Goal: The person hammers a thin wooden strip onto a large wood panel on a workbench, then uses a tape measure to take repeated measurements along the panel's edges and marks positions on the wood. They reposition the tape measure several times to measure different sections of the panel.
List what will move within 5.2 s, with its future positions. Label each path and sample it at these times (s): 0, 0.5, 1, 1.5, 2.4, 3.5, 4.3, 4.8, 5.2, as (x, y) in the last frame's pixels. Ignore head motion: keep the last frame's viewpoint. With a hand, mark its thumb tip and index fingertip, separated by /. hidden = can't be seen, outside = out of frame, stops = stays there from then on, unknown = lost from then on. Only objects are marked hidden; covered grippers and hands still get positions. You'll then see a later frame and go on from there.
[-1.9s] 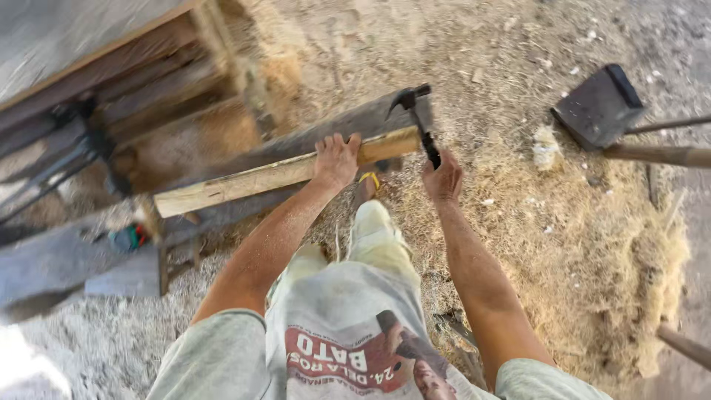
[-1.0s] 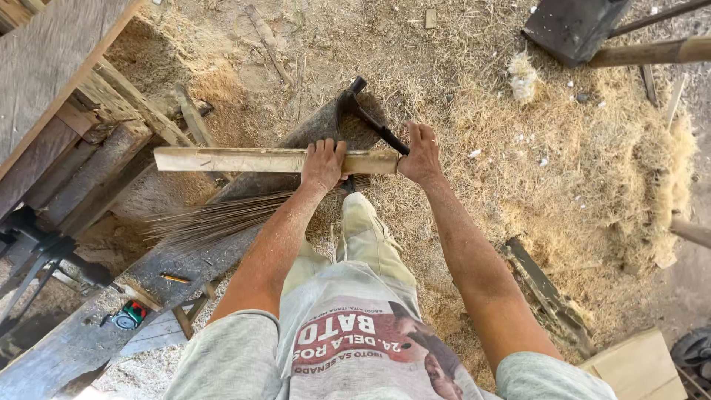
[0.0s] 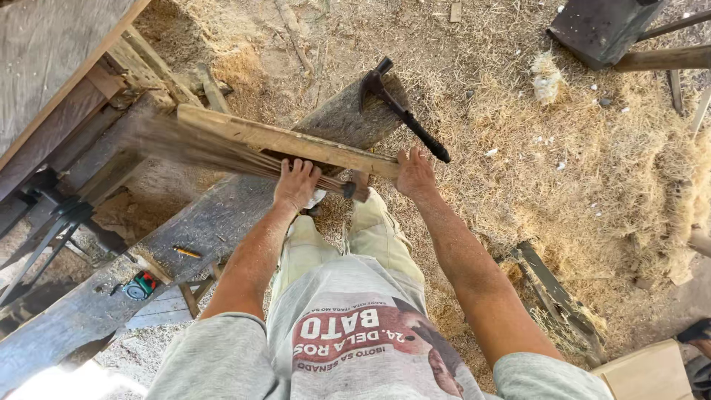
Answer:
long pale wooden strip: (291, 142) (280, 152) (285, 167) (285, 167) hidden hidden hidden hidden hidden
stick broom: (239, 158) (221, 166) (243, 177) (243, 177) hidden hidden hidden hidden hidden
left hand: (308, 187)/(313, 171) (320, 218)/(322, 183) (359, 318)/(355, 308) outside outside outside outside outside outside
right hand: (393, 179)/(399, 157) (368, 212)/(385, 185) (365, 345)/(375, 338) outside outside outside outside outside outside

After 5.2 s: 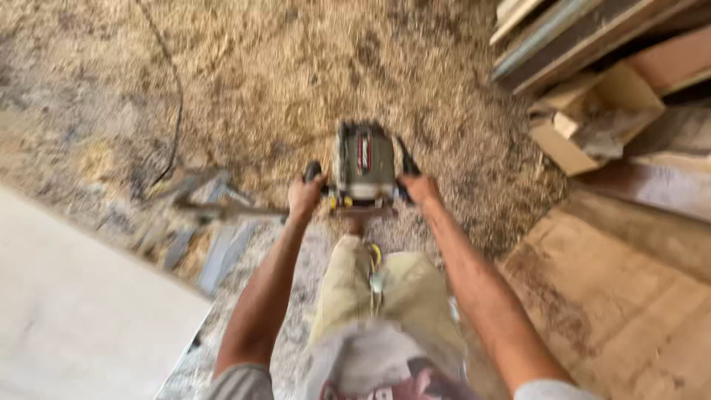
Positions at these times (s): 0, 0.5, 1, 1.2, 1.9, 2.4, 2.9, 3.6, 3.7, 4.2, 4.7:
grey-green electric router: (362, 167) (360, 135) (362, 143) (360, 151) (351, 138) stops
left hand: (331, 167)/(311, 171) (330, 118)/(314, 118) (346, 140)/(343, 151) (344, 154)/(340, 160) (318, 157)/(323, 164) (213, 373)/(217, 370) outside outside outside outside outside
right hand: (395, 170)/(401, 177) (385, 131)/(385, 134) (373, 128)/(380, 130) (367, 134)/(377, 137) (311, 156)/(311, 155) (200, 372)/(209, 359) outside outside outside outside outside

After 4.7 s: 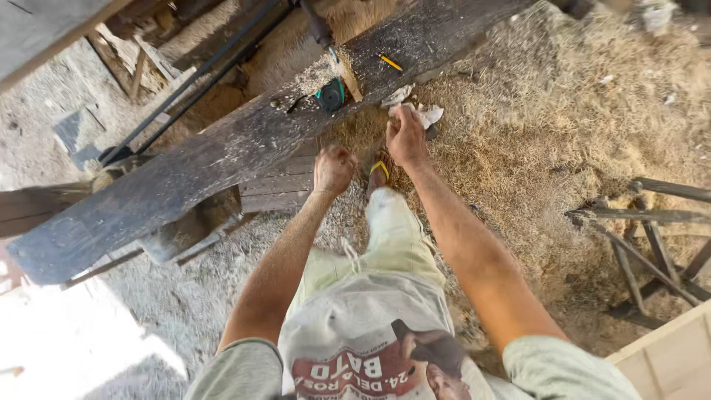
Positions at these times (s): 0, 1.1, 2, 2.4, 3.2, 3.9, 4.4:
teal and orange tape measure: (331, 94) (407, 155) outside outside outside outside outside
yellow pencil: (390, 62) hidden outside hidden hidden hidden hidden
left hand: (357, 155)/(351, 160) (412, 164)/(403, 158) outside outside outside outside outside
right hand: (388, 117)/(388, 103) (407, 144)/(408, 149) outside outside outside outside outside

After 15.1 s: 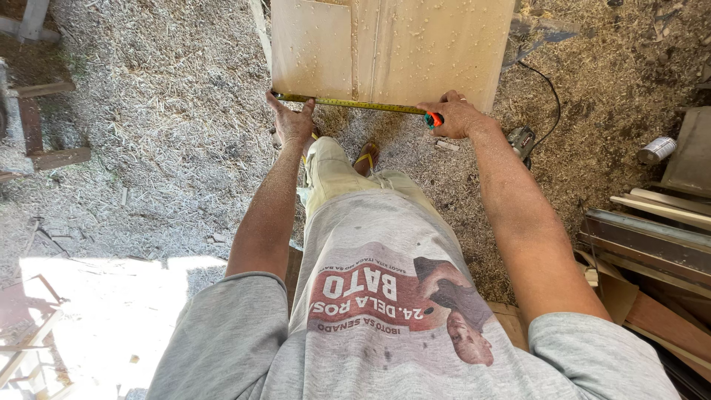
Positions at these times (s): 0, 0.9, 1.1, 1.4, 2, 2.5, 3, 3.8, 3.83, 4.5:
teal and orange tape measure: (433, 119) (428, 123) (429, 122) (428, 121) (430, 120) (429, 117) (430, 114) (429, 112) (428, 111) (360, 95)
left hand: (314, 94)/(255, 80) (309, 95)/(251, 81) (309, 94)/(249, 81) (309, 94)/(250, 81) (309, 96)/(252, 83) (308, 93)/(251, 80) (306, 93)/(251, 80) (309, 90)/(252, 78) (309, 90)/(252, 79) (225, 71)/(176, 75)
right hand: (431, 139)/(418, 107) (425, 141)/(412, 108) (424, 141)/(412, 108) (424, 142)/(412, 109) (425, 142)/(412, 109) (426, 138)/(411, 104) (427, 135)/(412, 102) (423, 132)/(410, 98) (423, 131)/(409, 97) (355, 112)/(343, 85)

